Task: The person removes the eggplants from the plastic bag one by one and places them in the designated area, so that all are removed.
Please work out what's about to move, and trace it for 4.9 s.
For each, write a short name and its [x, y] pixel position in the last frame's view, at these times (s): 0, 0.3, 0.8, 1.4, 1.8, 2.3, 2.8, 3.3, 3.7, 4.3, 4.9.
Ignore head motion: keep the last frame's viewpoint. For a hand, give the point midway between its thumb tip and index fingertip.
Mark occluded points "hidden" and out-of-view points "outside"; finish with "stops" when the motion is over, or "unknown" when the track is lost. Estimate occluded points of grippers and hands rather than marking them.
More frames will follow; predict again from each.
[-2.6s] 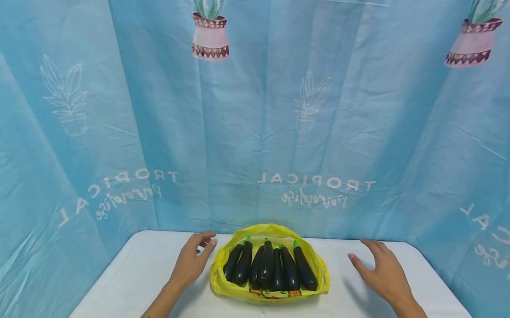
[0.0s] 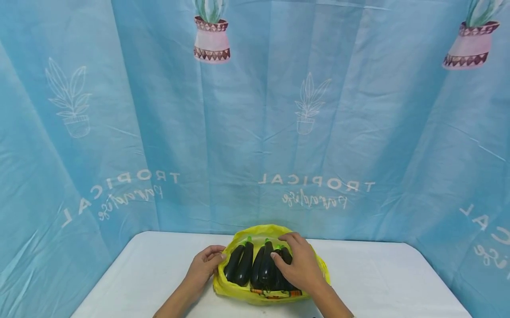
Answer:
dark purple eggplant: [267, 263] [267, 263] [267, 262] [266, 260] [264, 258] [265, 256] [274, 253] [289, 250] [301, 250] [323, 248] [339, 252]
right hand: [269, 245] [264, 246] [260, 249] [258, 254] [257, 253] [259, 250] [268, 249] [281, 246] [294, 246] [317, 243] [332, 246]

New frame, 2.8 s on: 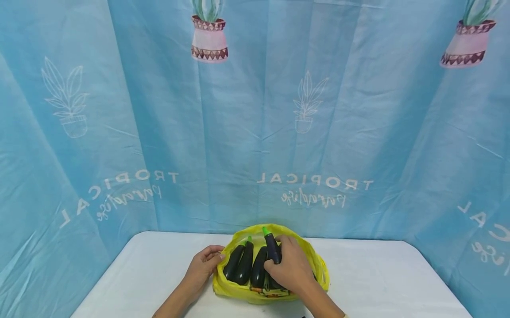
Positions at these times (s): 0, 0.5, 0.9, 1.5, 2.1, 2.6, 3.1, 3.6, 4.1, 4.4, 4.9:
dark purple eggplant: [273, 252] [288, 249] [300, 249] [322, 246] [338, 250] [341, 255] [341, 259] [340, 261] [336, 263] stops
right hand: [267, 248] [280, 245] [293, 245] [316, 241] [330, 245] [334, 249] [334, 254] [334, 255] [332, 255] [330, 254] [323, 249]

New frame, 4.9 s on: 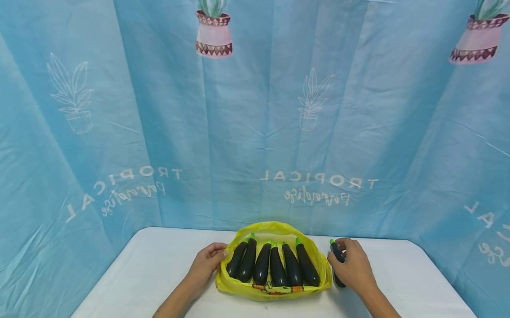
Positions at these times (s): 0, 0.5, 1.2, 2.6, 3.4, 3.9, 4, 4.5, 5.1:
dark purple eggplant: [292, 265] [292, 265] [292, 265] [288, 263] [286, 259] [285, 256] [285, 256] [286, 253] [291, 250]
right hand: [327, 247] [316, 248] [294, 254] [280, 261] [282, 257] [280, 256] [280, 255] [281, 254] [285, 251]

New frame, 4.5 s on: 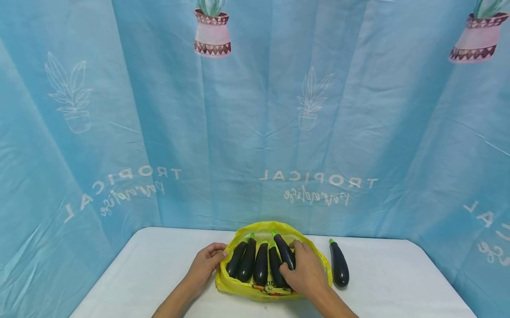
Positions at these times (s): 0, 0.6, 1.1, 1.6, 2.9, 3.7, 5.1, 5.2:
dark purple eggplant: [285, 253] [290, 249] [303, 243] [321, 242] [347, 247] [354, 256] [356, 262] [357, 263]
right hand: [281, 254] [284, 251] [297, 242] [315, 237] [340, 242] [348, 253] stops

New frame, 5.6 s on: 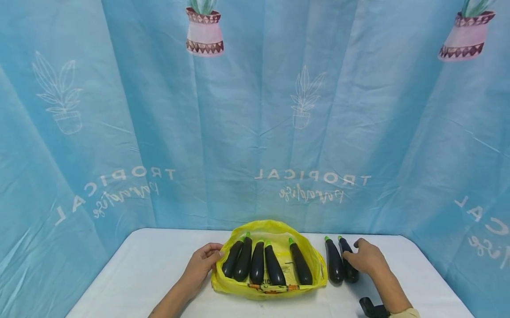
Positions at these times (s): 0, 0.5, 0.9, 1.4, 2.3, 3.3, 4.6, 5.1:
dark purple eggplant: [300, 263] [300, 263] [300, 263] [300, 263] [300, 263] [298, 261] [291, 260] [290, 257]
right hand: [345, 250] [341, 240] [331, 238] [322, 238] [303, 244] [291, 254] [288, 262] [288, 260]

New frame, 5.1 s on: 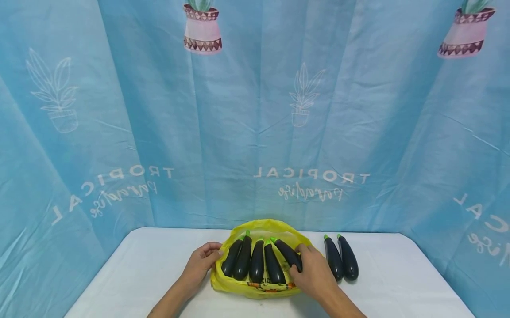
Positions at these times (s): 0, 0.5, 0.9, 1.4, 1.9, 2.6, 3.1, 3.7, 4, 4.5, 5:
dark purple eggplant: [289, 255] [289, 255] [292, 253] [306, 255] [325, 253] [346, 249] [357, 247] [363, 252] [363, 255] [361, 258] [361, 259]
right hand: [287, 259] [285, 259] [289, 259] [304, 260] [323, 259] [344, 254] [355, 251] [362, 255] [362, 259] stops

